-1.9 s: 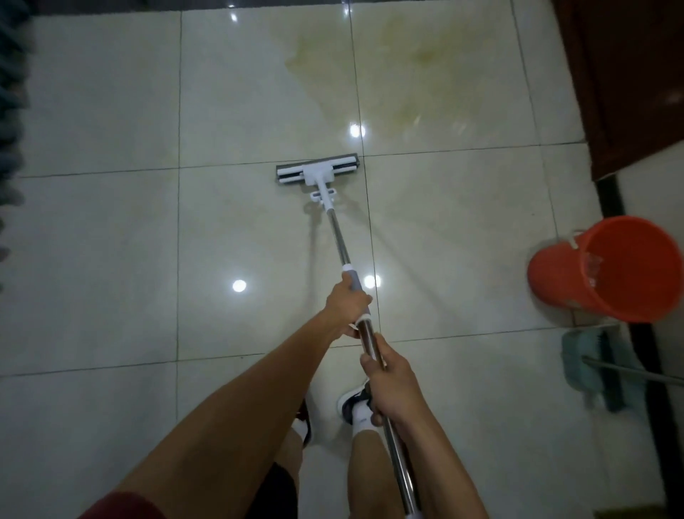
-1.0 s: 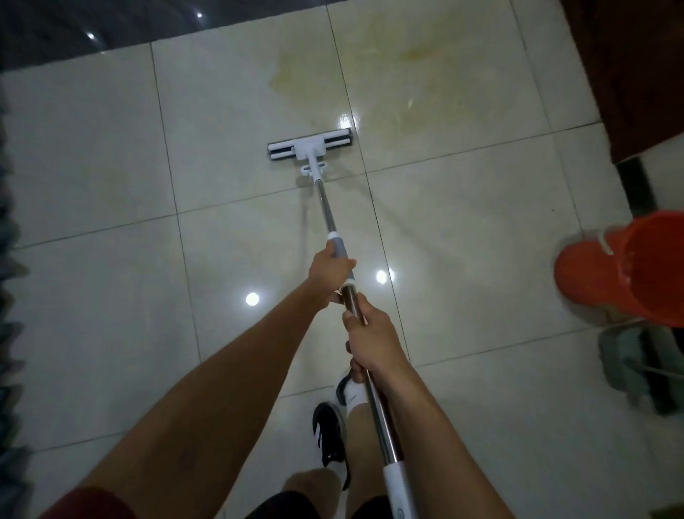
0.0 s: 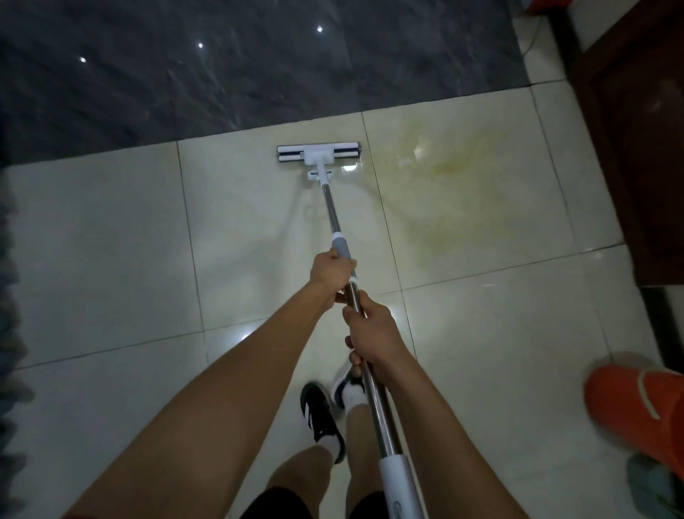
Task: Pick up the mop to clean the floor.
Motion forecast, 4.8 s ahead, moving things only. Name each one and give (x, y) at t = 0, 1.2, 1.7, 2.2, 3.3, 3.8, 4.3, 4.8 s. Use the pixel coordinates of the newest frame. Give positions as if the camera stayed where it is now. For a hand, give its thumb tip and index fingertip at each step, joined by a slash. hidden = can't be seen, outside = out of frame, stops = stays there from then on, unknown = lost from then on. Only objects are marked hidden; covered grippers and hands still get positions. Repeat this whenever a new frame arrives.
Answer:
white sponge mop with steel handle: (352, 284) (288, 211) (272, 327) (258, 273) (285, 289) (309, 378) (343, 262) (372, 138)
left hand: (354, 262)/(352, 265) (298, 199)/(300, 201) (286, 307)/(286, 305) (271, 258)/(269, 258) (300, 268)/(295, 267) (321, 355)/(319, 340) (355, 247)/(351, 244) (383, 132)/(377, 134)
right hand: (351, 308)/(342, 294) (273, 217)/(278, 204) (252, 356)/(255, 343) (239, 285)/(247, 279) (270, 333)/(268, 329) (286, 445)/(302, 413) (333, 289)/(347, 270) (365, 152)/(371, 141)

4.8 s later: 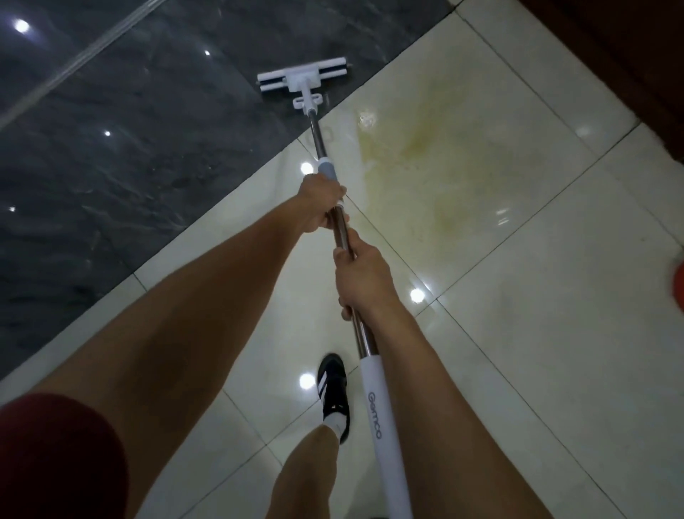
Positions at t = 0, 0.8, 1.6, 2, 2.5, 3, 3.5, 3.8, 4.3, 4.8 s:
white sponge mop with steel handle: (337, 211) outside outside (428, 435) (454, 271) (457, 127) (436, 70) (423, 113) (414, 345) outside
left hand: (342, 190)/(336, 193) (414, 475)/(403, 458) outside (433, 390)/(427, 390) (456, 249)/(445, 250) (462, 116)/(451, 121) (443, 65)/(432, 71) (433, 107)/(424, 112) (426, 319)/(419, 315) outside/(416, 495)
right hand: (342, 248)/(340, 224) outside outside outside/(437, 467) (467, 319)/(466, 287) (473, 140)/(470, 125) (444, 75)/(441, 57) (424, 130)/(423, 115) (405, 406)/(407, 372) outside

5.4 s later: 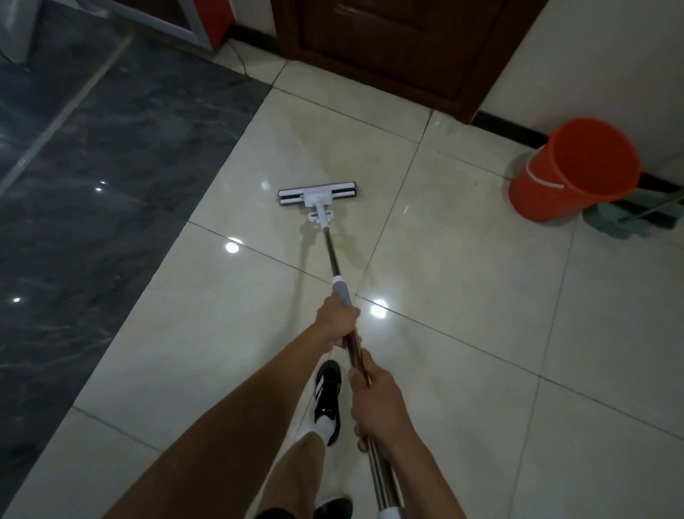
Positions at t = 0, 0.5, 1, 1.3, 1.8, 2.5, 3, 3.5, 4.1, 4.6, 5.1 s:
white sponge mop with steel handle: (351, 333) (376, 211) (387, 124) (359, 67) (363, 62) (520, 194) (543, 282) (607, 390) outside (618, 408) (469, 306)
left hand: (358, 310)/(347, 305) (374, 201)/(371, 202) (384, 120)/(379, 125) (355, 65)/(352, 69) (360, 64)/(356, 67) (500, 189)/(492, 197) (524, 269)/(521, 277) (579, 364)/(579, 371) outside (584, 380)/(576, 385) (454, 288)/(445, 296)
right hand: (354, 365)/(347, 349) (386, 222)/(379, 212) (404, 121)/(395, 124) (371, 61)/(364, 67) (378, 52)/(372, 62) (566, 195)/(546, 197) (592, 306)/(572, 296) (672, 440)/(640, 414) outside (682, 450)/(650, 427) (508, 332)/(493, 324)

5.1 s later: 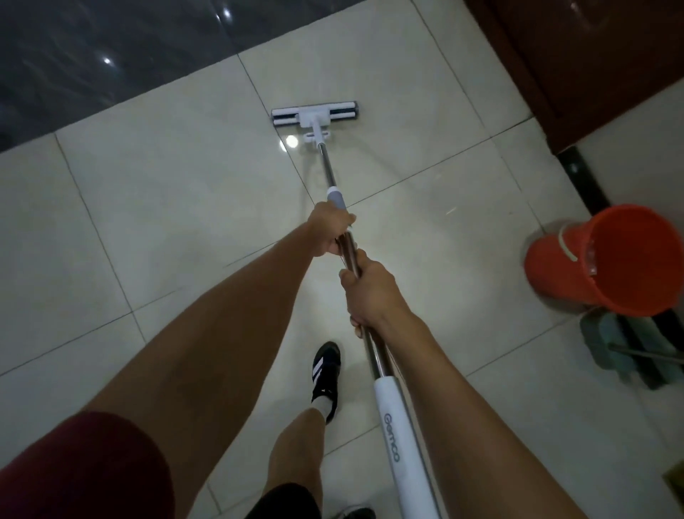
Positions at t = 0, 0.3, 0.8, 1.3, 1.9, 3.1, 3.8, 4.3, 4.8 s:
white sponge mop with steel handle: (346, 235) (339, 264) (384, 421) outside (584, 438) outside outside outside outside
left hand: (353, 218)/(344, 222) (348, 243)/(341, 246) (383, 383)/(380, 393) (456, 508)/(449, 505) (551, 429)/(541, 386) (673, 153)/(658, 146) outside outside outside
right hand: (347, 269)/(348, 260) (341, 304)/(344, 283) (400, 504)/(396, 445) outside outside outside outside outside outside

